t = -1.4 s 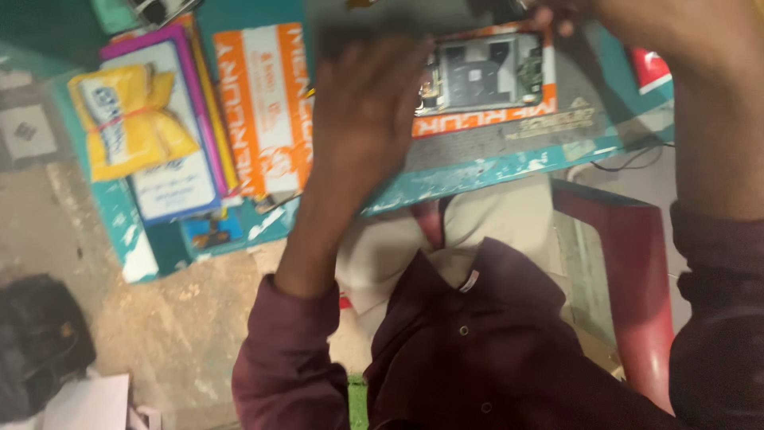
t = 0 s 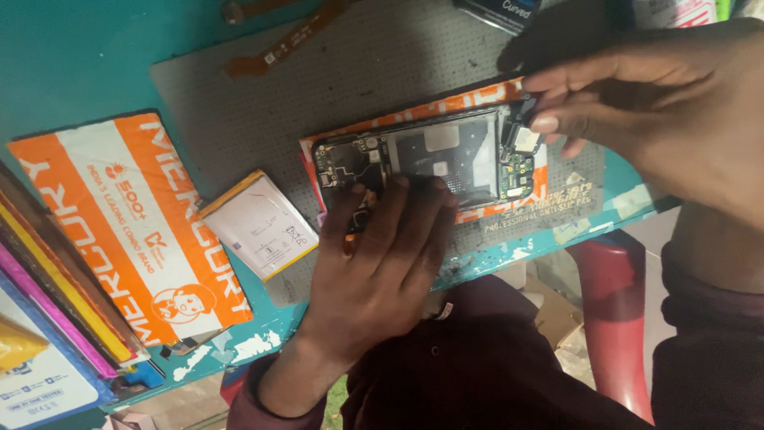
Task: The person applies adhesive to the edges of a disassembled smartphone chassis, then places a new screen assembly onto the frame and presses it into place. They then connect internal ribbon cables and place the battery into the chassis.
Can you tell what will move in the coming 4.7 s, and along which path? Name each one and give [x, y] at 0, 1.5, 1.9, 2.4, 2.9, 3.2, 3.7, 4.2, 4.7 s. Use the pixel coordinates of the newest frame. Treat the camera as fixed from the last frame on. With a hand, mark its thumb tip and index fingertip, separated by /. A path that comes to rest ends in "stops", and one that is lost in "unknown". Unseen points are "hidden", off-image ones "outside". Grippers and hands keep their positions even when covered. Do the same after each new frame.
small black speaker module with silver plate: [522, 129] [578, 101] [559, 103] [526, 130] [525, 128] [526, 128] [524, 129] [522, 131] [519, 124]
right hand: [543, 104]/[535, 79] [612, 90]/[571, 49] [590, 89]/[566, 67] [531, 101]/[509, 71] [549, 156]/[520, 142] [548, 150]/[518, 141] [550, 147]/[521, 133] [548, 151]/[531, 135] [556, 144]/[525, 125]

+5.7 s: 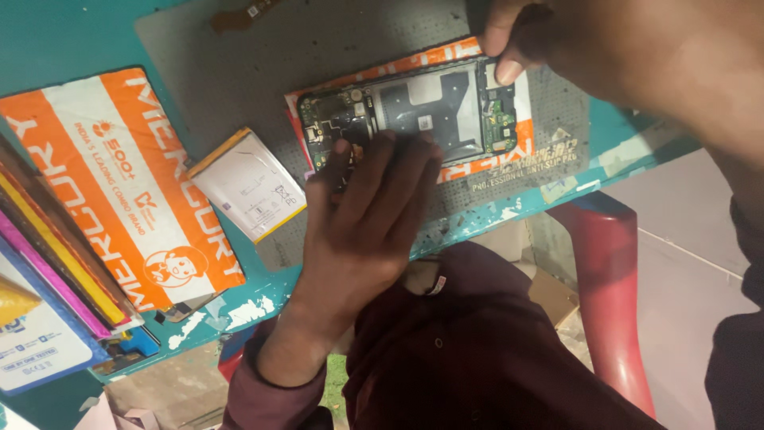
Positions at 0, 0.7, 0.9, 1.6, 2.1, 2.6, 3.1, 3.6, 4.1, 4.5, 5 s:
left hand: [414, 205]/[424, 158] [414, 201]/[428, 155] [413, 196]/[429, 152] [417, 191]/[436, 150] [447, 175]/[466, 120] [466, 138]/[483, 72] [465, 120]/[473, 82] [461, 128]/[458, 95] [449, 125]/[450, 113] [455, 114]/[447, 125] [449, 118]/[443, 122]
right hand: [493, 49]/[490, 50] [515, 99]/[500, 49] [511, 103]/[496, 52] [543, 122]/[527, 103] [508, 147]/[517, 89] [507, 164]/[519, 87] [494, 166]/[516, 87] [480, 174]/[509, 103] [477, 164]/[510, 102] stops

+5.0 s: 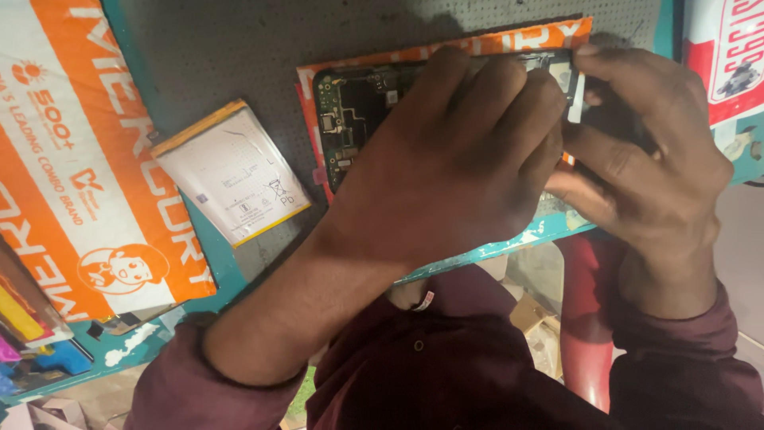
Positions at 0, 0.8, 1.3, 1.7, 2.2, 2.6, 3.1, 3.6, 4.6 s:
open black smartphone chassis: [445, 124] [442, 127] [443, 122] [452, 122] [462, 126] [458, 121] [477, 131] [494, 141] [543, 158]
left hand: [506, 129]/[496, 132] [516, 132]/[502, 119] [515, 125]/[510, 106] [525, 136]/[515, 106] [525, 130]/[530, 105] [541, 161]/[531, 99] [518, 131]/[537, 104] [555, 117]/[589, 42] [514, 106]/[505, 8]
right hand: [515, 179]/[564, 123] [515, 177]/[569, 123] [517, 173]/[564, 124] [518, 176]/[573, 121] [519, 177]/[572, 118] [519, 176]/[573, 118] [529, 183]/[602, 125] [536, 183]/[644, 79] [560, 166]/[687, 66]

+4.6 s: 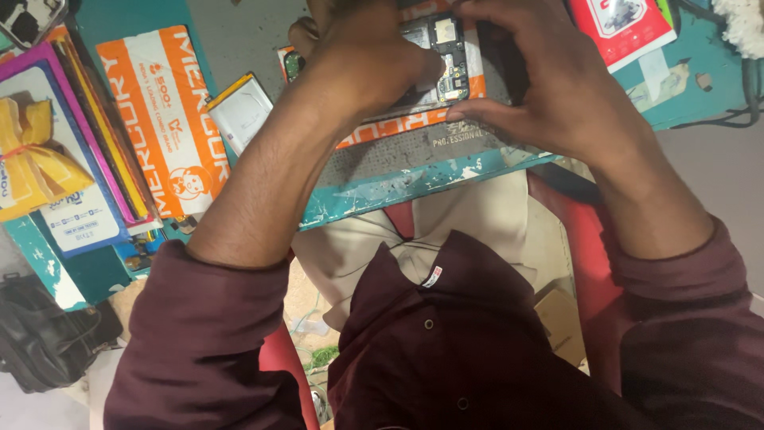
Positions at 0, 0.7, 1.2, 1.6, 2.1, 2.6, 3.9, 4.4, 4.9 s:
white phone battery with yellow edges: [245, 113] [245, 113] [245, 113] [247, 120] [276, 158] [433, 248] [474, 66] [468, 56] [485, 32]
open black smartphone chassis: [378, 74] [379, 73] [400, 58] stops
left hand: [427, 77]/[416, 17] [420, 77]/[423, 38] [329, 17]/[336, 12] [81, 212]/[87, 193] [253, 222]/[228, 184] [398, 238]/[400, 228] [371, 122]/[366, 101] [379, 128]/[374, 104] [373, 132]/[371, 101]
right hand: [461, 112]/[476, 13] [462, 109]/[475, 13] [363, 123]/outside [263, 157]/[153, 86] [295, 201]/[211, 171] [456, 304]/[432, 250] [483, 93]/[448, 55] [475, 80]/[438, 37] [491, 73]/[454, 27]

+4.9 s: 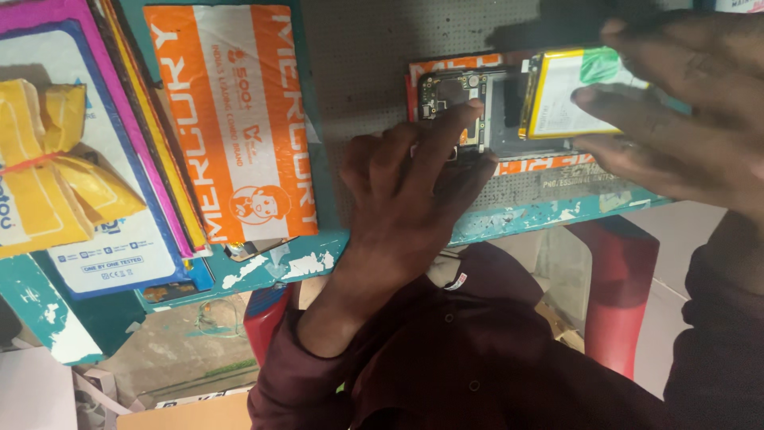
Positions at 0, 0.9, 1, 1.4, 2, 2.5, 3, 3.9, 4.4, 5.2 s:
white phone battery with yellow edges: [580, 93] [555, 121] [556, 120] [539, 120] [537, 125] [525, 124] [522, 119] [523, 122] [521, 114] [529, 119]
left hand: [463, 186]/[480, 160] [482, 65]/[487, 48] [476, 74]/[482, 63] [488, 75]/[485, 72] [505, 75]/[497, 77] [507, 78]/[496, 82] [522, 71]/[512, 70] [515, 78]/[509, 76] [518, 70]/[515, 65] [516, 178]/[524, 166]
right hand: [590, 144]/[576, 94] [571, 154]/[578, 126] [563, 154]/[576, 125] [542, 156]/[562, 117] [538, 159]/[562, 118] [533, 162]/[545, 123] [541, 170]/[537, 122] [547, 175]/[574, 117] [545, 169]/[555, 133] [550, 179]/[573, 139]

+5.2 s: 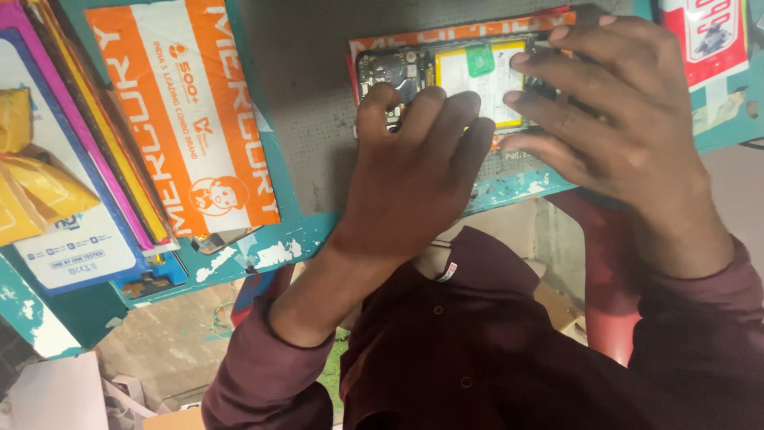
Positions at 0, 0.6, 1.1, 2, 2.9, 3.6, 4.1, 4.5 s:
white phone battery with yellow edges: [480, 86] [480, 88] [510, 190] [518, 216] [471, 69] [492, 68] [490, 73] [500, 80]
open black smartphone chassis: [462, 87] [462, 87] [462, 87] [462, 87] [449, 72] [478, 72] [476, 78] [478, 83]
left hand: [465, 145]/[469, 132] [485, 130]/[492, 119] [511, 222]/[524, 212] [520, 254]/[538, 235] [427, 156]/[390, 94] [426, 149]/[369, 45] [420, 145]/[371, 56] [421, 150]/[374, 58]
right hand: [505, 144]/[519, 99] [544, 124]/[521, 106] [571, 215]/[545, 192] [566, 238]/[545, 215] [509, 134]/[506, 78] [482, 134]/[486, 72] [502, 78]/[510, 42] [529, 36]/[549, 35]

